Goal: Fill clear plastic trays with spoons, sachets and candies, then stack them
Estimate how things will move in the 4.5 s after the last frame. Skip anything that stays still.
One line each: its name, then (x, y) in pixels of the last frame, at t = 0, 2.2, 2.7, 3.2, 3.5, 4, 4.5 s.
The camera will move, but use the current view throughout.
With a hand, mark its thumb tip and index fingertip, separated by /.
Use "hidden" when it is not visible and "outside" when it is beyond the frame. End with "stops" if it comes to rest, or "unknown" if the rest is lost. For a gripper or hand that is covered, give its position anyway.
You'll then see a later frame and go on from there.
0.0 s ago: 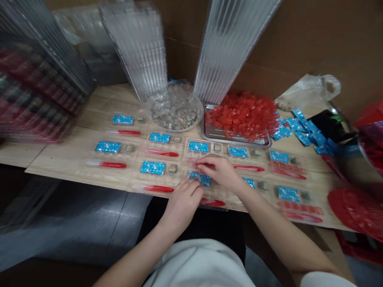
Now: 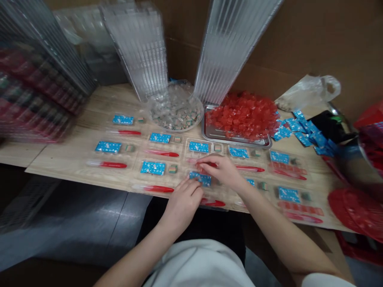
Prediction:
clear plastic tray with sachet and row of red candies: (245, 159) (253, 161) (246, 162) stops
left hand: (200, 195)/(204, 195) (270, 138)/(267, 141) (247, 165)/(251, 156) (223, 162)/(227, 156) (191, 158)/(196, 155) (189, 143)/(177, 134) (194, 178)/(195, 161)
right hand: (201, 165)/(196, 162) (316, 173)/(305, 168) (273, 169)/(271, 163) (255, 145)/(249, 144) (193, 96)/(190, 99) (220, 163)/(216, 161) (237, 122)/(238, 120)

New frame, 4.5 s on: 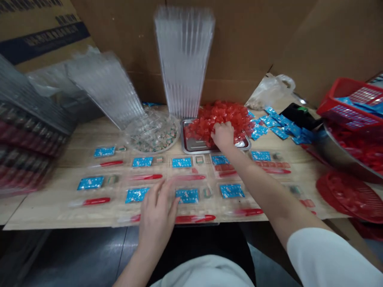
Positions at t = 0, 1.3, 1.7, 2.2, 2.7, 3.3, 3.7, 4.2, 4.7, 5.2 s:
red wrapped candy: hidden hidden (210, 144) (198, 184) (201, 175) (196, 172) hidden hidden hidden hidden
red wrapped candy: hidden hidden hidden hidden hidden (208, 144) (192, 177) (197, 182) (197, 172) hidden
left hand: (176, 199)/(173, 182) (185, 213)/(193, 207) (183, 214)/(191, 210) (196, 198)/(195, 196) (186, 211)/(191, 208) (183, 213)/(190, 210) (179, 188)/(181, 179) (186, 205)/(189, 199) (180, 214)/(189, 210) (191, 183)/(189, 172)
right hand: (213, 131)/(214, 129) (228, 152)/(226, 149) (212, 145)/(209, 142) (199, 195)/(196, 177) (202, 179)/(197, 173) (206, 145)/(205, 146) (191, 174)/(192, 178) (198, 188)/(193, 183) (203, 151)/(201, 150) (198, 177)/(198, 175)

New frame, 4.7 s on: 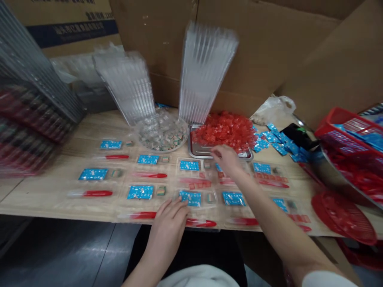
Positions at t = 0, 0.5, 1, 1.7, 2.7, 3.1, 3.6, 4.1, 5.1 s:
red wrapped candy: hidden (202, 178) (200, 183) (198, 186) (199, 199) (186, 180) (191, 184) stops
left hand: (184, 215)/(193, 212) (201, 183)/(198, 173) (204, 188)/(200, 177) (201, 189)/(200, 184) (198, 201)/(201, 201) (181, 217)/(189, 213) (182, 193)/(184, 184) (182, 187)/(183, 185) (190, 218)/(194, 210)
right hand: (210, 156)/(208, 154) (208, 178)/(207, 177) (211, 189)/(205, 182) (207, 192)/(201, 188) (204, 205)/(199, 195) (190, 186)/(183, 174) (211, 189)/(206, 181) (209, 203)/(202, 197) (335, 200)/(333, 198)

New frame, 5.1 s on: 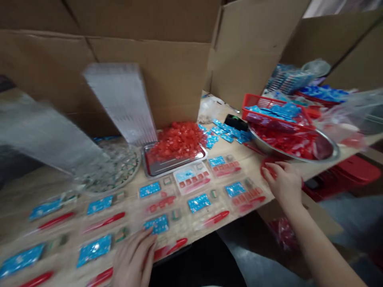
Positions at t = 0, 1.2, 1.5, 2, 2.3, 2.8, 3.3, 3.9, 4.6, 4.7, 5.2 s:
red wrapped candy: hidden (147, 210) (152, 210) (154, 212) (159, 211) (161, 211) (168, 214) (161, 216) (145, 212) (136, 214) (144, 210)
left hand: (153, 248)/(155, 236) (146, 210)/(146, 206) (147, 213)/(152, 211) (147, 215)/(153, 212) (151, 215)/(158, 212) (146, 212)/(149, 215) (161, 218)/(165, 216) (156, 216)/(160, 218) (137, 254)/(142, 245) (135, 254)/(140, 241) (135, 249)/(139, 237)
right hand: (263, 165)/(263, 163) (152, 212)/(149, 200) (154, 214)/(149, 208) (154, 221)/(155, 214) (162, 214)/(157, 209) (161, 216)/(160, 210) (165, 218)/(162, 215) (162, 221)/(162, 214) (145, 217)/(142, 214) (137, 215)/(137, 215) (160, 181)/(159, 179)

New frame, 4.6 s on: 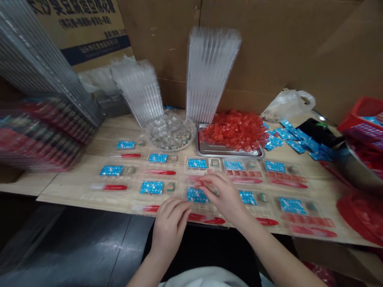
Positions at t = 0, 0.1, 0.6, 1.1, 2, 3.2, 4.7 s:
red wrapped candy: (200, 183) (190, 180) (193, 180) (193, 180) hidden hidden hidden
red wrapped candy: hidden hidden hidden (233, 145) (207, 178) (184, 179) hidden
left hand: (187, 211)/(192, 206) (183, 210)/(190, 203) (184, 207)/(189, 199) (196, 196)/(201, 191) (208, 179)/(208, 172) (188, 203)/(190, 204) (196, 179)/(194, 174)
right hand: (201, 187)/(198, 183) (193, 181)/(192, 181) (214, 162)/(213, 160) (230, 146)/(229, 147) (212, 183)/(206, 179) (182, 180)/(186, 180) (286, 191)/(279, 193)

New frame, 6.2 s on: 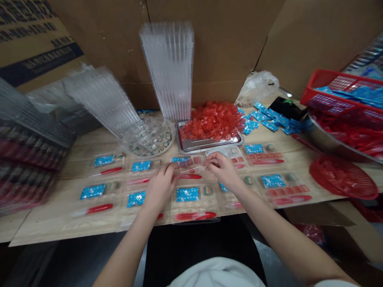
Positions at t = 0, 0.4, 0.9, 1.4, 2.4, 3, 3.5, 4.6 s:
red wrapped candy: hidden hidden (228, 170) (225, 176) (187, 182) (190, 179) (186, 182) (224, 173)
left hand: (176, 175)/(177, 165) (171, 169)/(177, 160) (176, 181)/(184, 172) (179, 181)/(183, 173) (184, 184)/(190, 178) (188, 184)/(190, 174) (188, 181)/(187, 179) (186, 220)/(190, 216)
right hand: (207, 163)/(208, 160) (193, 172)/(192, 174) (227, 170)/(226, 172) (228, 176)/(228, 179) (189, 184)/(191, 185) (192, 181)/(192, 175) (196, 188)/(186, 177) (226, 176)/(224, 170)

